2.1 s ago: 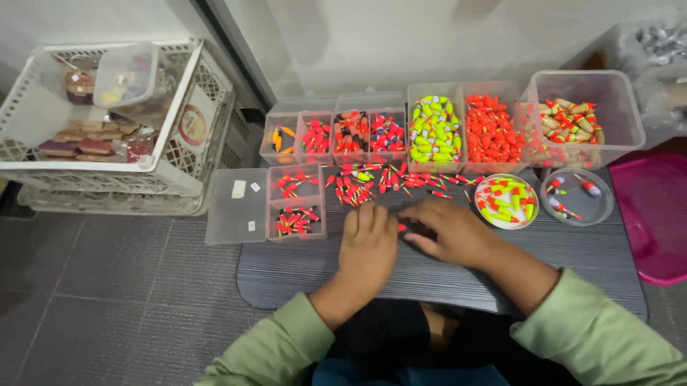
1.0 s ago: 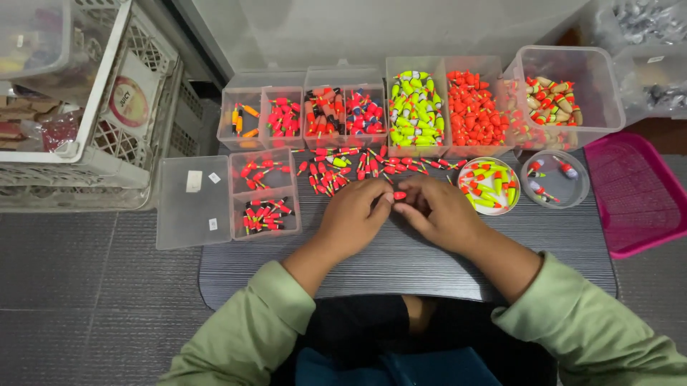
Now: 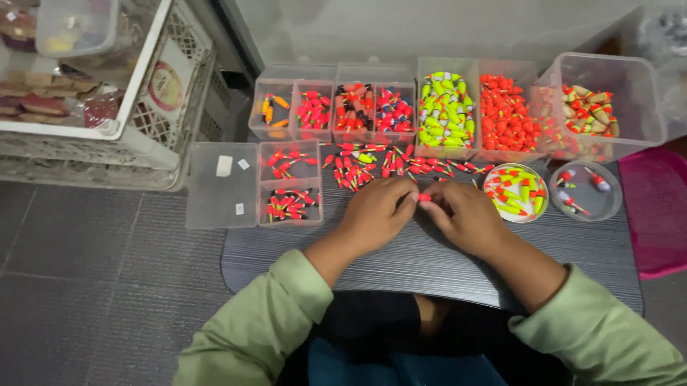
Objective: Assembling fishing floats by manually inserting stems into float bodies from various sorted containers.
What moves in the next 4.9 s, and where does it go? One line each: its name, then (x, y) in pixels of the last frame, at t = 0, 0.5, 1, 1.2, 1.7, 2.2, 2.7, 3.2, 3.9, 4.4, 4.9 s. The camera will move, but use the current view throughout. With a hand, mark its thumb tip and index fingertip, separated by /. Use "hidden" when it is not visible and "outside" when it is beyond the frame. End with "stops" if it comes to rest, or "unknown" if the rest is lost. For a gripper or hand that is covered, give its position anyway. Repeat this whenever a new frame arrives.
left hand: (411, 198)/(416, 196) (410, 198)/(413, 199) (305, 167)/(296, 167) (337, 167)/(327, 152) (385, 167)/(384, 162) (422, 196)/(421, 194) (424, 196)/(423, 195) (424, 196)/(424, 196) (425, 198)/(422, 196) (296, 152)/(285, 156) (343, 166)/(339, 158)
right hand: (425, 207)/(427, 192) (426, 209)/(430, 189) (429, 210)/(428, 186) (428, 209)/(428, 186) (430, 209)/(430, 184) (429, 205)/(433, 189) (434, 202)/(433, 191) (433, 205)/(436, 188) (432, 208)/(438, 193) (419, 205)/(418, 187) (370, 190)/(367, 181)

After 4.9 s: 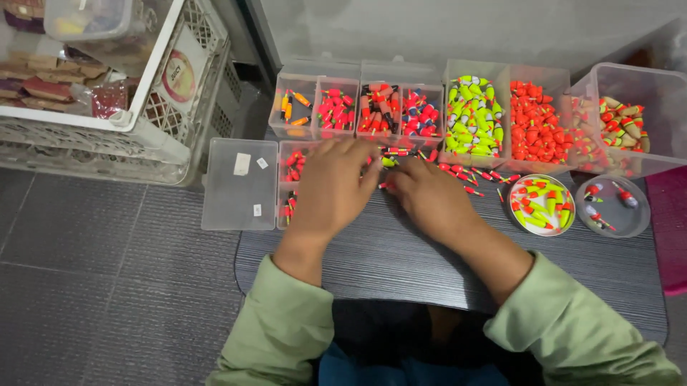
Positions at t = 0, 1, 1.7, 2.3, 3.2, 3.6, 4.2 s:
small red fishing float: (383, 186) (407, 173) (407, 173) (409, 173) hidden hidden hidden
small red fishing float: hidden hidden hidden hidden (386, 178) (403, 174) (408, 175)
left hand: (378, 166)/(375, 157) (400, 173)/(403, 169) (407, 176)/(408, 168) (405, 173)/(405, 166) (376, 184)/(370, 166) (396, 177)/(390, 175) (401, 177)/(397, 175)
right hand: (399, 191)/(395, 182) (412, 179)/(411, 172) (414, 180)/(410, 176) (413, 177)/(410, 174) (399, 181)/(398, 169) (410, 177)/(409, 169) (404, 183)/(411, 166)

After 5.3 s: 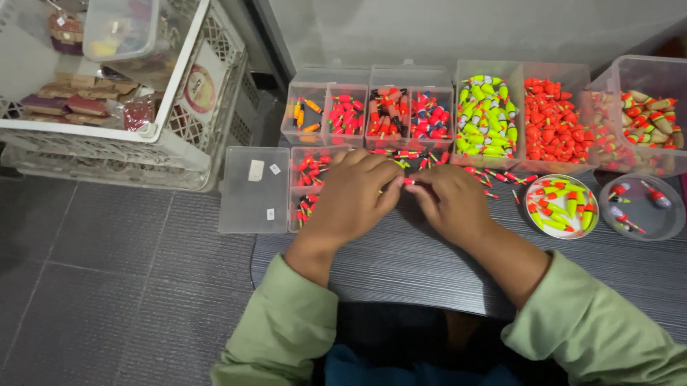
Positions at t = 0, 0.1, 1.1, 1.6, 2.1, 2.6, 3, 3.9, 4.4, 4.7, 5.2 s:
small red fishing float: hidden hidden (384, 206) (396, 192) (390, 187) (393, 187) (393, 187) hidden hidden hidden hidden
left hand: (401, 182)/(397, 179) (402, 183)/(398, 180) (364, 185)/(364, 166) (386, 196)/(385, 189) (388, 198)/(390, 182) (389, 194)/(390, 182) (390, 193)/(391, 180) (342, 192)/(343, 166) (389, 205)/(390, 193) (388, 199)/(389, 191) (394, 203)/(395, 186)
right hand: (412, 188)/(414, 177) (413, 189)/(414, 175) (397, 193)/(397, 182) (401, 196)/(400, 187) (402, 194)/(400, 185) (402, 193)/(401, 182) (402, 192)/(400, 183) (396, 196)/(399, 186) (403, 203)/(397, 197) (406, 201)/(401, 198) (406, 200)/(406, 198)

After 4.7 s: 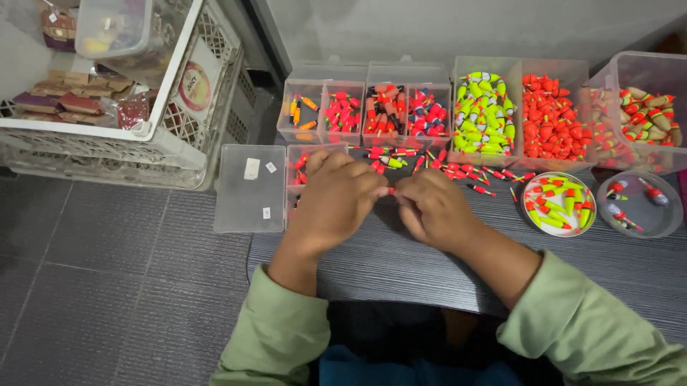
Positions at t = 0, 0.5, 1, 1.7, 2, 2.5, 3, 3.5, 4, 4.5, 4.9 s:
left hand: (384, 195)/(385, 186) (390, 199)/(391, 182) (388, 195)/(390, 181) (385, 192)/(386, 181) (382, 194)/(383, 182) (333, 164)/(329, 154) (380, 190)/(381, 173) (381, 187)/(384, 183) stops
right hand: (402, 197)/(397, 194) (402, 195)/(402, 193) (402, 193)/(401, 191) (402, 195)/(402, 191) (397, 198)/(398, 195) (389, 184)/(378, 171) (392, 187)/(391, 176) (394, 189)/(396, 174) (393, 192)/(397, 181) stops

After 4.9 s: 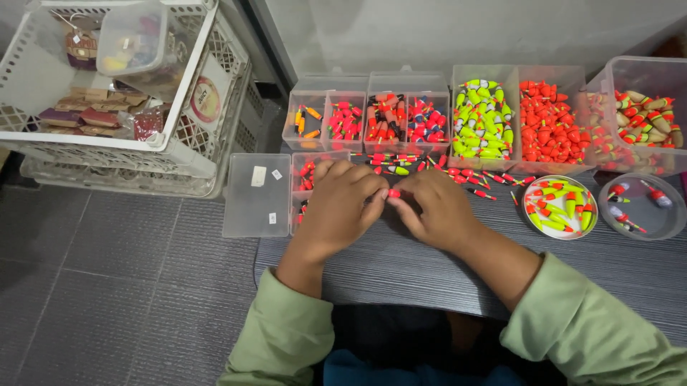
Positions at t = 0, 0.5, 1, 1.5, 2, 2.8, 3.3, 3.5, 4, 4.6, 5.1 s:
small red fishing float: hidden hidden (364, 181) (374, 183) (376, 184) (379, 182) (379, 182) hidden hidden hidden hidden
left hand: (383, 195)/(386, 190) (310, 170)/(307, 162) (355, 182)/(354, 175) (364, 187)/(365, 183) (366, 185)/(366, 186) (371, 182)/(370, 184) (370, 182)/(371, 185) (332, 172)/(331, 172) (349, 178)/(349, 165) (370, 184)/(370, 185) (369, 184)/(370, 185)
right hand: (393, 202)/(396, 185) (384, 182)/(376, 167) (374, 186)/(368, 173) (379, 190)/(381, 173) (378, 192)/(380, 173) (383, 190)/(383, 173) (381, 192)/(382, 172) (377, 185)/(375, 165) (371, 185)/(372, 177) (377, 190)/(378, 172) (380, 189)/(381, 174)

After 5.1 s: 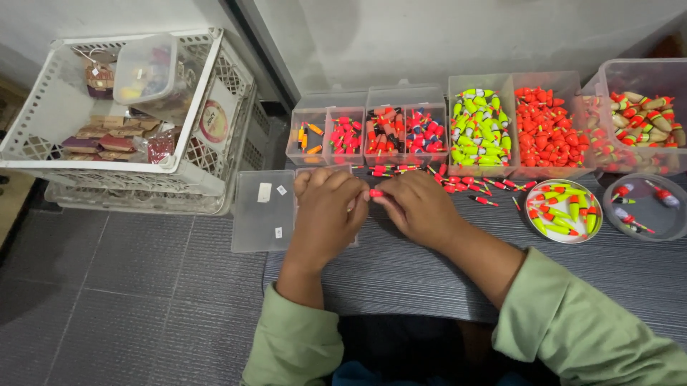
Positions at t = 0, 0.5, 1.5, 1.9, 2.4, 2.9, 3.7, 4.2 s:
small red fishing float: hidden hidden hidden hidden (357, 201) (358, 193) (370, 197) (375, 195)
left hand: (367, 196)/(369, 196) (367, 193)/(369, 194) (368, 193)/(368, 194) (369, 193)/(369, 193) (310, 185)/(309, 176) (351, 199)/(353, 184) (370, 197)/(368, 197) (377, 200)/(374, 196)
right hand: (379, 200)/(380, 185) (378, 201)/(378, 182) (379, 202)/(379, 185) (378, 201)/(378, 184) (360, 218)/(359, 191) (372, 203)/(366, 193) (379, 205)/(382, 197) (384, 200)/(385, 194)

